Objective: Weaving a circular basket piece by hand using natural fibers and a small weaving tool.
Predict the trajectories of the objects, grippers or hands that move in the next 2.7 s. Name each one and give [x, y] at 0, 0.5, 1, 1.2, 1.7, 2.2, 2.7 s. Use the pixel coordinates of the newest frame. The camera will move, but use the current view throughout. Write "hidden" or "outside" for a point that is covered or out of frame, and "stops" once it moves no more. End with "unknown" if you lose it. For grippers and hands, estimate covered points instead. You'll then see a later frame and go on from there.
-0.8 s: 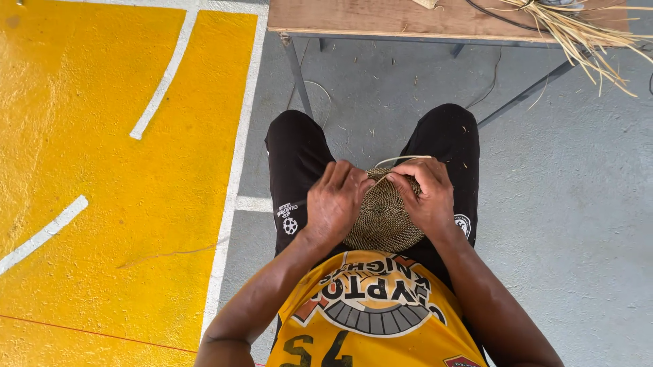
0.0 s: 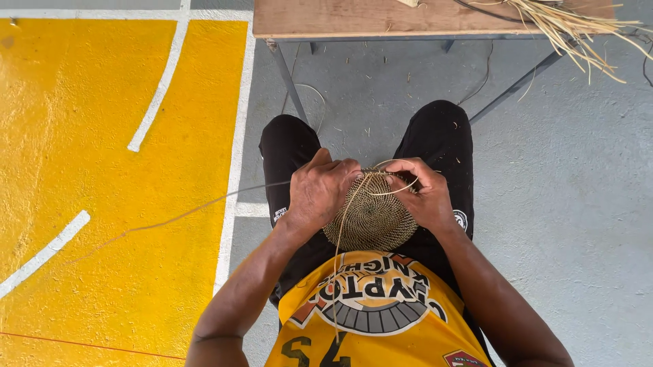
long dark fiber strand: [194, 210] [210, 227] [189, 213] [184, 214] [177, 240] [199, 224] [178, 247]

